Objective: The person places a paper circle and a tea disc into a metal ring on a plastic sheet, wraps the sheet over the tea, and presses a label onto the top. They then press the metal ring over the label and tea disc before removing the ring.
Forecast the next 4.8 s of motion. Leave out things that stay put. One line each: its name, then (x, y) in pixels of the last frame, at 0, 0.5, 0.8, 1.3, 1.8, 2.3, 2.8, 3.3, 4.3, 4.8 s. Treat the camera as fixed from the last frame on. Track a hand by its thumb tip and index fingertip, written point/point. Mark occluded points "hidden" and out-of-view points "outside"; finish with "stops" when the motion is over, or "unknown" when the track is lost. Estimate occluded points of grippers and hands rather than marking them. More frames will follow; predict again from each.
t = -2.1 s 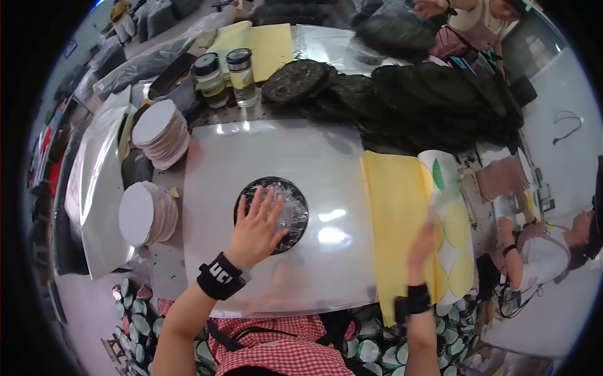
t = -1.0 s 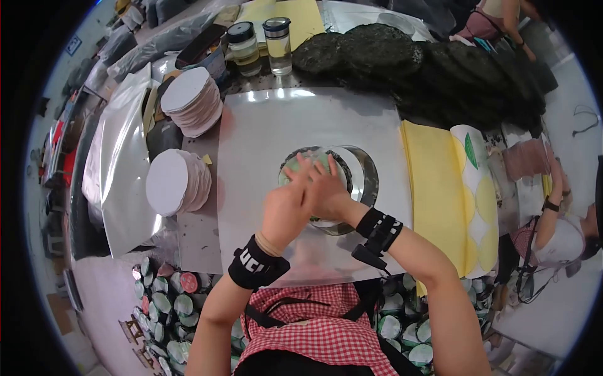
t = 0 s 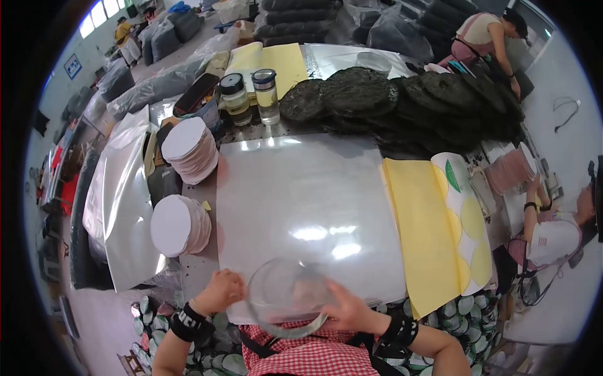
metal ring: (288, 298) (304, 216) stops
clear plastic sheet: (307, 224) (304, 222) (304, 222) (304, 222) (304, 222) (304, 222) (304, 222) (302, 231) (297, 188) (312, 194)
white paper circle: (171, 226) (171, 226) (172, 222) (260, 202) (303, 216) hidden hidden hidden hidden hidden
dark tea disc: (358, 91) (358, 91) (358, 91) (355, 90) (355, 96) (303, 209) (306, 213) (305, 213) (303, 224) (303, 224)
left hand: (246, 296)/(244, 293) (212, 253)/(207, 238) (189, 243)/(182, 225) (256, 236)/(261, 226) (303, 245)/(307, 235) (292, 230)/(290, 204) (295, 237)/(296, 199) (298, 326)/(297, 318) (300, 234)/(287, 210) (312, 228)/(297, 200)
right hand: (318, 324)/(324, 309) (330, 282)/(331, 264) (396, 227)/(394, 219) (381, 92)/(392, 91) (353, 104)/(350, 94) (307, 239)/(306, 199) (313, 221)/(313, 201) (311, 237)/(317, 203) (300, 221)/(306, 190) (317, 177)/(325, 163)

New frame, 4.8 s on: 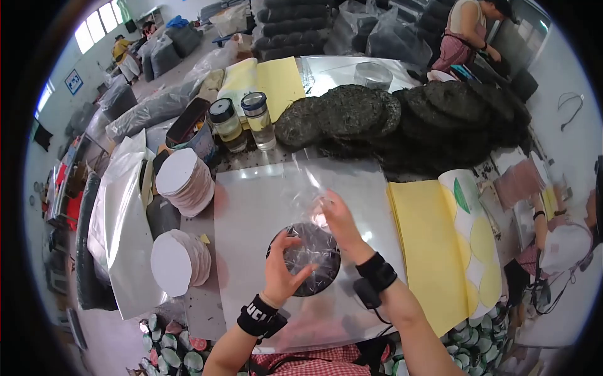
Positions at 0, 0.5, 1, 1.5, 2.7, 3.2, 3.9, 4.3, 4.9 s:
metal ring: (303, 260) (303, 260) (303, 260) (303, 260) (294, 263) (284, 330) (284, 330) (284, 330) (264, 359)
clear plastic sheet: (311, 228) (307, 255) (306, 257) (303, 260) (303, 260) (245, 309) hidden hidden hidden
dark tea disc: (303, 259) (303, 259) (303, 259) (303, 259) (303, 259) (244, 314) hidden hidden hidden
round green label: hidden hidden (461, 197) (465, 190) (294, 265) (239, 322) hidden hidden hidden
left hand: (311, 266)/(294, 239) (300, 261)/(297, 244) (322, 278)/(308, 244) (323, 278)/(309, 243) (273, 270)/(271, 255) (288, 281)/(291, 259) (255, 246)/(250, 239) (243, 285)/(237, 284) (237, 319)/(236, 317)
right hand: (314, 215)/(323, 197) (308, 267)/(309, 264) (322, 254)/(322, 254) (463, 194)/(464, 196) (282, 283)/(273, 252) (281, 293)/(275, 275) (259, 337)/(273, 346) (283, 331)/(290, 324) (301, 369)/(290, 353)

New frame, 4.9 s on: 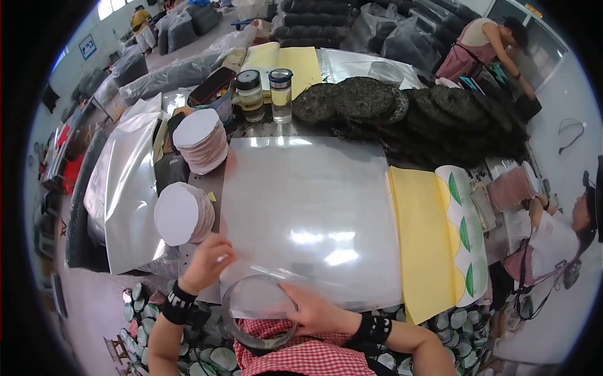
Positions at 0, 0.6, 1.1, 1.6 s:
metal ring: (261, 312) (306, 217) stops
white paper circle: (176, 214) (176, 210) (175, 205) (306, 217)
dark tea disc: (366, 99) (366, 99) (366, 102) (336, 170)
left hand: (237, 271)/(236, 269) (193, 228)/(185, 211) (188, 221)/(185, 210) (303, 254)/(311, 242)
right hand: (293, 333)/(285, 314) (377, 324)/(374, 318) (380, 104)/(390, 110) (375, 167)/(375, 170)

